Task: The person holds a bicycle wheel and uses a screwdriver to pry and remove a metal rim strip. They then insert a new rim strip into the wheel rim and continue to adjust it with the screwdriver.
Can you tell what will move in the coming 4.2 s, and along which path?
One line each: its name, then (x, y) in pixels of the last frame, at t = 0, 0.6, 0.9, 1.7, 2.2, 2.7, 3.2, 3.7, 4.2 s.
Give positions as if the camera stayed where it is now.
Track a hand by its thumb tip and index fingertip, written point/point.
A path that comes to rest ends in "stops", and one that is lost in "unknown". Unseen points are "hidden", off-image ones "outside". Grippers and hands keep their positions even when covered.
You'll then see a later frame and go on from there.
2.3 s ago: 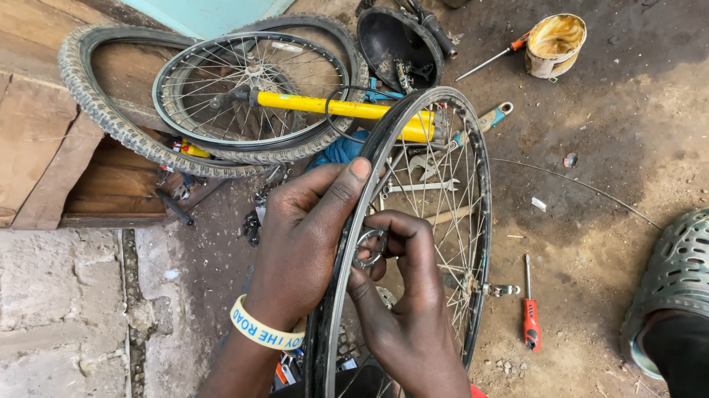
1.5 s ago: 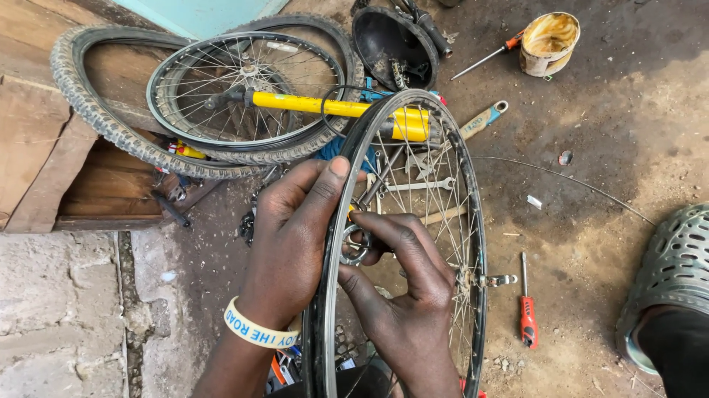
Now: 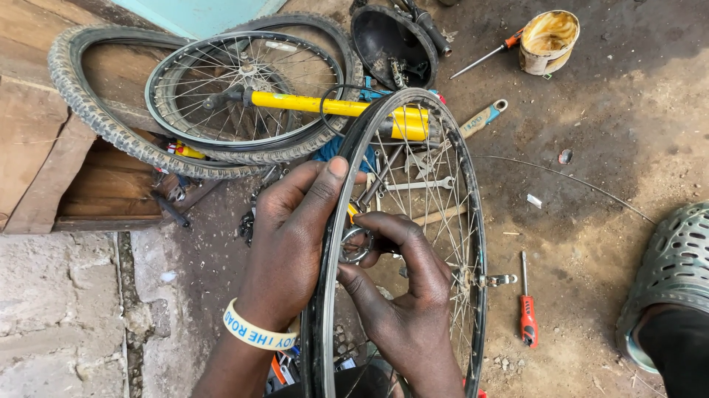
black bicycle wheel without tire: (401, 249) (400, 250) (401, 250) (397, 249) (399, 249) (401, 250) (402, 248) (420, 250) (427, 252)
round metal spoke wrench: (354, 244) (351, 244) (349, 244) (337, 242) (384, 224) (364, 211) (387, 204) (422, 191) (423, 194)
left hand: (338, 164)/(367, 184) (335, 164)/(363, 184) (330, 162)/(359, 185) (327, 163)/(357, 182) (334, 167)/(365, 188) (343, 175)/(370, 177) (353, 178)/(379, 194) (379, 192)/(403, 225) (392, 200)/(410, 241)
right hand: (337, 262)/(359, 220) (333, 269)/(348, 218) (337, 265)/(342, 215) (334, 267)/(334, 214) (387, 238)/(378, 222) (363, 230)/(365, 202) (393, 220)/(392, 197) (422, 206)/(425, 185) (418, 216)/(430, 190)

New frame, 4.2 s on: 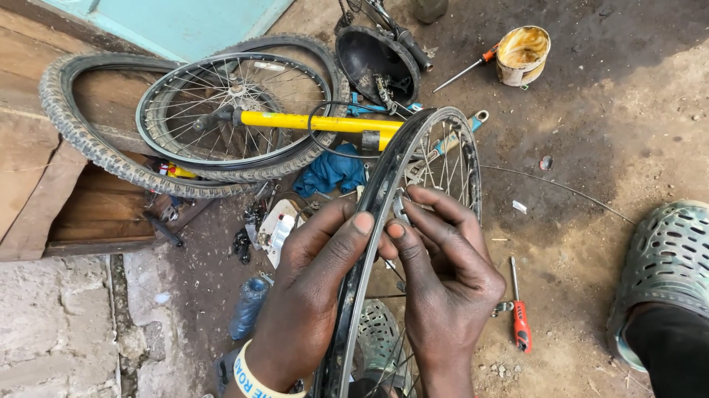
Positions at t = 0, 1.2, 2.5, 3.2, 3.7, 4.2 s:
black bicycle wheel without tire: (401, 263) (392, 266) (400, 263) (430, 262) (357, 317) outside
round metal spoke wrench: (400, 208) (383, 214) (386, 217) hidden hidden hidden
red-handled screwdriver: (518, 307) (518, 307) (518, 307) (518, 307) (502, 293) (465, 260)
left hand: (366, 215)/(386, 254) (347, 226)/(343, 265) (348, 228)/(350, 201) (397, 302)/(398, 239) (359, 375)/(367, 379) outside
right hand: (396, 229)/(406, 204) (385, 225)/(378, 200) (369, 234)/(388, 190) (539, 252)/(550, 256) (518, 307)/(537, 314) (460, 263)/(494, 268)

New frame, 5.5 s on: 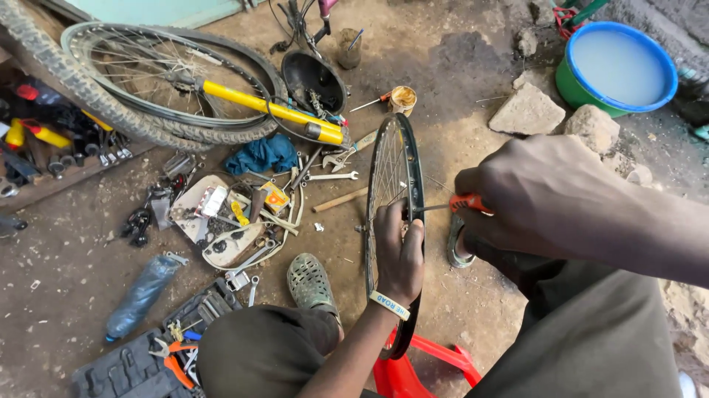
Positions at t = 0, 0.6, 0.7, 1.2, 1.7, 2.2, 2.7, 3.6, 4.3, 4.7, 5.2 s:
black bicycle wheel without tire: (394, 230) (409, 234) (412, 233) (414, 237) (413, 244) (411, 245) (408, 245) stops
red-handled screwdriver: (456, 203) (473, 208) (475, 210) (486, 206) (471, 236) (476, 239) (478, 246) (488, 241) (483, 236) (480, 236) (474, 236)
left hand: (415, 223)/(415, 213) (443, 226)/(430, 215) (460, 219)/(433, 210) (460, 243)/(435, 218) (464, 267)/(441, 229) (458, 272)/(437, 238) (458, 272)/(437, 238) (463, 260)/(434, 236) stops
right hand: (471, 216)/(501, 204) (481, 219)/(509, 212) (481, 217)/(508, 214) (498, 205)/(505, 207) (491, 240)/(498, 229) (516, 242)/(506, 237) (482, 252)/(474, 250) (480, 230)/(500, 268) (488, 244)/(481, 239) stops

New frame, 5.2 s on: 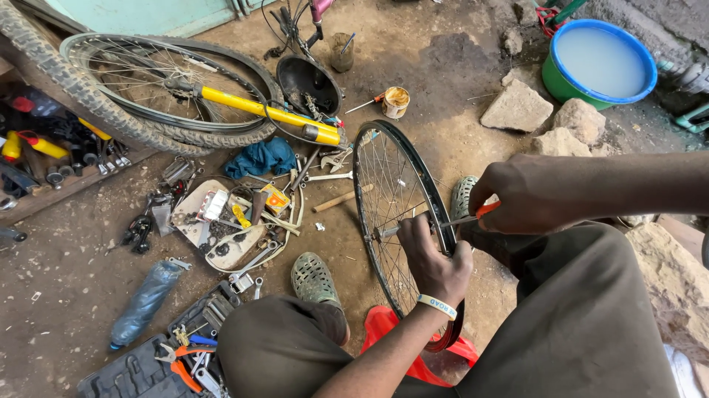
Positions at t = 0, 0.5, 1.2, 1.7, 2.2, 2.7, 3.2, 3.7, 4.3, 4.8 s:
right hand: (484, 220)/(480, 218) (486, 217)/(476, 215) (485, 222)/(477, 220) (482, 234)/(474, 230) (465, 239)/(477, 216) (472, 201)/(475, 209) (473, 205)/(470, 208) (484, 227)/(488, 222) (488, 221)/(486, 216) (482, 216)/(473, 211)

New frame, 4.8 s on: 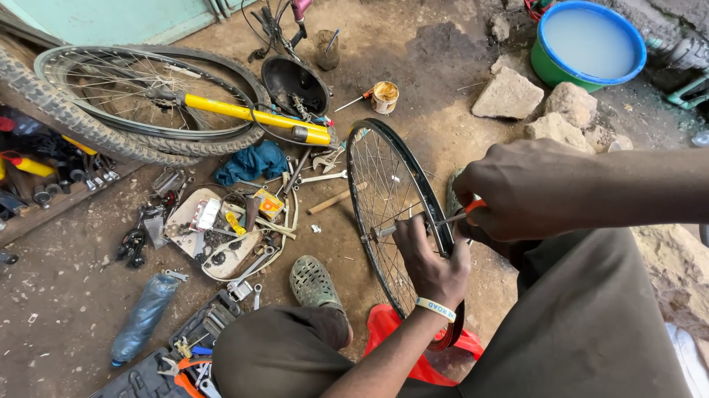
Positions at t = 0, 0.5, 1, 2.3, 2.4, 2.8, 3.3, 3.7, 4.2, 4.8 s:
red-handled screwdriver: (468, 211) (462, 216) (456, 222) (465, 216) (459, 220) (482, 213) (475, 218) (471, 216) (465, 216) (458, 216)
left hand: (459, 233)/(433, 222) (460, 235)/(435, 226) (462, 241)/(435, 225) (462, 241)/(431, 222) (464, 248)/(439, 227) (462, 236)/(427, 218) (460, 234)/(440, 236) (464, 233)/(442, 240) (469, 234)/(444, 240) (464, 229)/(441, 244)
right hand: (475, 211)/(466, 206) (472, 216)/(482, 214) (487, 225)/(503, 217) (514, 221)/(504, 209) (501, 217)/(497, 203) (492, 214)/(515, 219) (483, 233)/(482, 229) (467, 234)/(456, 210) (495, 229)/(474, 208) (487, 215)/(470, 203)

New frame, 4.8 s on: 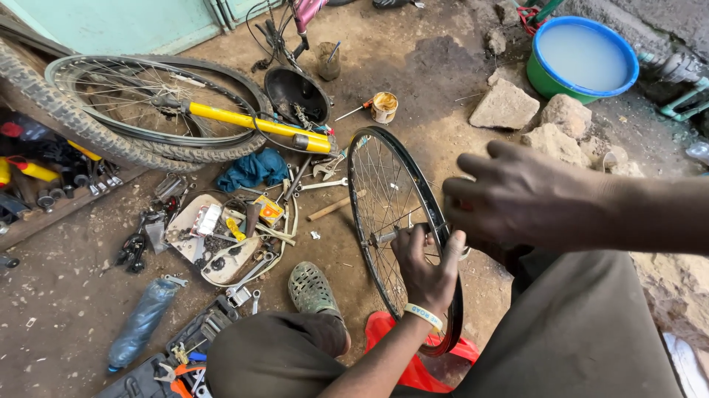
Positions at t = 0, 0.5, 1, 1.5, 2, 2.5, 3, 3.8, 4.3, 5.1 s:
red-handled screwdriver: (451, 220) (447, 228) (470, 222) (473, 220) (474, 218) (474, 219) (465, 221) (470, 216) (473, 212) (460, 187)
left hand: (457, 234)/(436, 249) (427, 241)/(432, 235) (435, 238)/(437, 230) (434, 242)/(436, 232) (433, 244)/(435, 231) (436, 239)/(436, 230) (412, 207)/(417, 202) (423, 212)/(429, 207) (423, 211)/(427, 211) (416, 214)/(420, 213)
right hand: (478, 219)/(462, 208) (486, 226)/(477, 220) (472, 227)/(506, 218) (472, 225)/(523, 226) (465, 230)/(507, 221) (471, 233)/(492, 210) (465, 226)/(488, 223) (472, 223)/(481, 216) (472, 219)/(520, 212) (455, 185)/(498, 184)

